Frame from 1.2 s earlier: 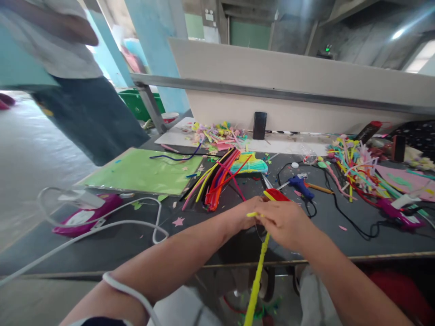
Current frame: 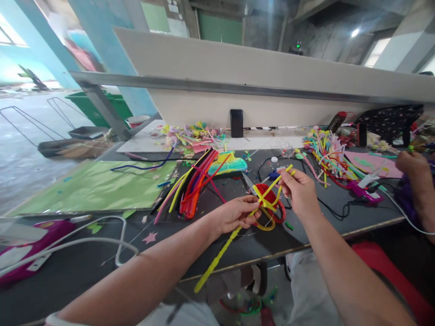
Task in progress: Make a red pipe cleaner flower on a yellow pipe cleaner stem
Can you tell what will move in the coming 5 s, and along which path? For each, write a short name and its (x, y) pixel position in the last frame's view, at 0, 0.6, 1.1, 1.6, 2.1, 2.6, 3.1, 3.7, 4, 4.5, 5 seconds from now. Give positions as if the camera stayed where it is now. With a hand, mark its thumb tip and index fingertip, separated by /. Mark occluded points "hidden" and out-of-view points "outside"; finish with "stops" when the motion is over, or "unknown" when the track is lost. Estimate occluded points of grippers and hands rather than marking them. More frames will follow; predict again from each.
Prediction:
red pipe cleaner flower with yellow stem: (260, 204) (249, 192) (252, 194) (251, 195) (253, 194) (260, 194) (264, 195) (253, 211) (247, 214) stops
left hand: (262, 206)/(261, 206) (252, 192)/(250, 194) (254, 195)/(254, 198) (255, 196)/(257, 201) (254, 198)/(257, 205) (250, 199)/(254, 194) (243, 193)/(243, 185) (247, 197)/(254, 186) (253, 193)/(259, 187) (228, 172)/(231, 183) (230, 172)/(234, 179)
right hand: (283, 172)/(279, 174) (262, 193)/(263, 180) (254, 191)/(258, 189) (259, 191)/(258, 187) (257, 193)/(256, 203) (262, 191)/(259, 186) (263, 195)/(260, 192) (251, 214)/(250, 210) (249, 218)/(247, 215) (242, 217)/(239, 213) (242, 218)/(244, 216)

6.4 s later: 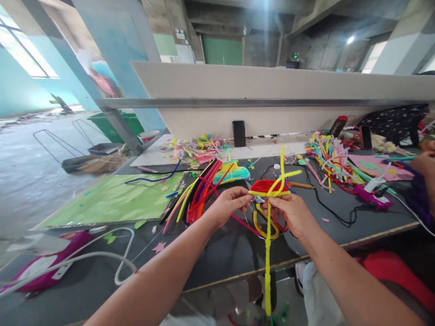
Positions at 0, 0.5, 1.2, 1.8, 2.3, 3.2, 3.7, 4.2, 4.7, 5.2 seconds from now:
red pipe cleaner flower with yellow stem: (269, 197) (266, 198) (259, 204) (255, 201) (255, 201) (259, 211) (259, 210) (259, 214) (260, 210) (262, 211)
left hand: (252, 198)/(251, 200) (248, 196)/(249, 196) (261, 207)/(262, 205) (256, 203)/(252, 204) (257, 202)/(251, 203) (263, 214)/(257, 213) (262, 212)/(254, 213) (264, 216)/(258, 215) (262, 213)/(261, 212) (261, 211)/(259, 195)
right hand: (268, 200)/(265, 198) (265, 200)/(263, 199) (258, 206)/(253, 199) (263, 203)/(262, 202) (273, 194)/(273, 196) (268, 202)/(261, 192) (266, 204)/(263, 204) (268, 212)/(260, 215) (264, 207)/(259, 205) (264, 209)/(262, 206)

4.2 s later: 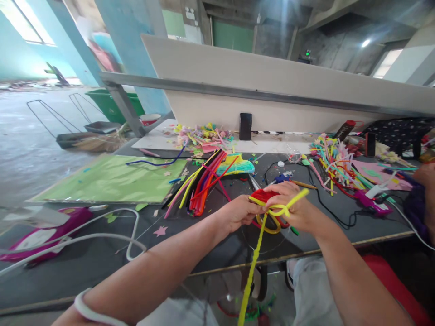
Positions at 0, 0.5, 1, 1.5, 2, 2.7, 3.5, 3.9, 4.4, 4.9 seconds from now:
red pipe cleaner flower with yellow stem: (265, 208) (266, 205) (268, 205) (264, 204) (264, 204) (256, 208) (255, 203) (258, 204) (261, 202) (261, 200)
left hand: (270, 210)/(264, 209) (270, 207)/(267, 207) (267, 205)/(266, 190) (265, 199)/(262, 198) (263, 199)/(262, 198) (252, 197)/(251, 201) (254, 193)/(249, 197) (260, 196)/(254, 197) (259, 206)/(264, 202) (259, 200)/(260, 200)
right hand: (275, 207)/(266, 209) (270, 202)/(265, 199) (269, 204)/(267, 201) (267, 203)/(268, 203) (268, 202)/(269, 204) (263, 209)/(257, 214) (266, 203)/(256, 200) (261, 198)/(259, 198) (264, 197)/(265, 199) (264, 196)/(261, 196)

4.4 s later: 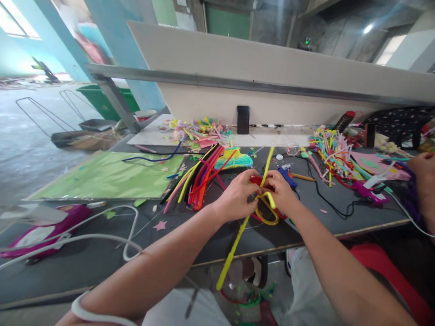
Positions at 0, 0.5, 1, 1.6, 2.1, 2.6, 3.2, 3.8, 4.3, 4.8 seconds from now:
red pipe cleaner flower with yellow stem: (259, 195) (260, 193) (257, 193) (263, 191) (267, 200) (264, 204) (264, 206) (269, 200) (271, 195) (281, 177)
left hand: (258, 199)/(263, 195) (258, 193)/(258, 193) (252, 188)/(255, 191) (260, 191)/(262, 192) (255, 179)/(256, 180) (259, 186)/(257, 191) (261, 186)/(255, 193) (264, 194)/(262, 194) (268, 199)/(266, 201) (281, 181)/(280, 188)
right hand: (262, 189)/(263, 191) (263, 188)/(260, 189) (260, 190)/(258, 193) (276, 181)/(268, 181) (269, 203)/(266, 201) (268, 207)/(268, 209) (268, 208)/(269, 208) (272, 203)/(269, 201) (286, 186)/(273, 194) (285, 182)/(284, 173)

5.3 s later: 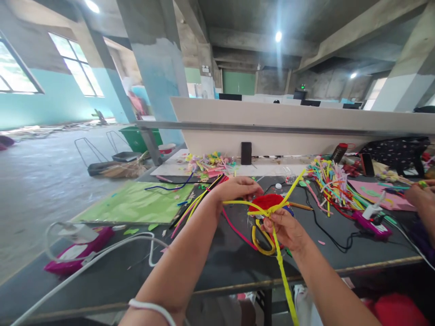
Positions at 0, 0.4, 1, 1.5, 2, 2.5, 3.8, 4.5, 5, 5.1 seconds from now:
red pipe cleaner flower with yellow stem: (268, 213) (265, 213) (264, 215) (267, 212) (279, 201) (269, 205) (271, 206) (279, 202) (274, 204) (275, 205)
left hand: (261, 189)/(262, 195) (266, 206)/(268, 204) (265, 213)/(264, 208) (262, 189)/(268, 195) (262, 216)/(274, 201) (266, 208)/(266, 194) (263, 210)/(264, 212) (254, 192)/(257, 199) (266, 210)/(261, 216) (267, 211)/(259, 214)
right hand: (270, 216)/(268, 217) (266, 217)/(266, 222) (266, 218)/(265, 223) (268, 217)/(267, 219) (279, 204)/(277, 204) (271, 209)/(271, 212) (268, 209)/(269, 214) (279, 205)/(275, 208) (273, 207)/(271, 213) (274, 207)/(273, 213)

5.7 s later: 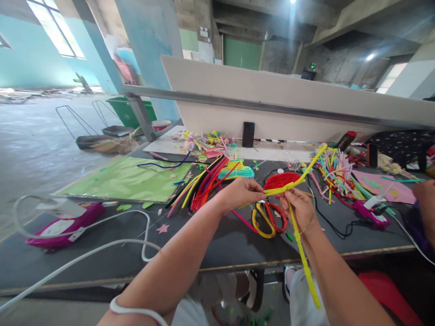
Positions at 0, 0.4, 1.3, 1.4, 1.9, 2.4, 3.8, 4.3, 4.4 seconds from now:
left hand: (268, 197)/(266, 199) (267, 193)/(268, 194) (270, 196)/(268, 196) (270, 196)/(267, 196) (265, 194)/(266, 195) (274, 194)/(274, 186) (273, 188)/(267, 193) (270, 192)/(262, 192) (269, 192)/(262, 190)

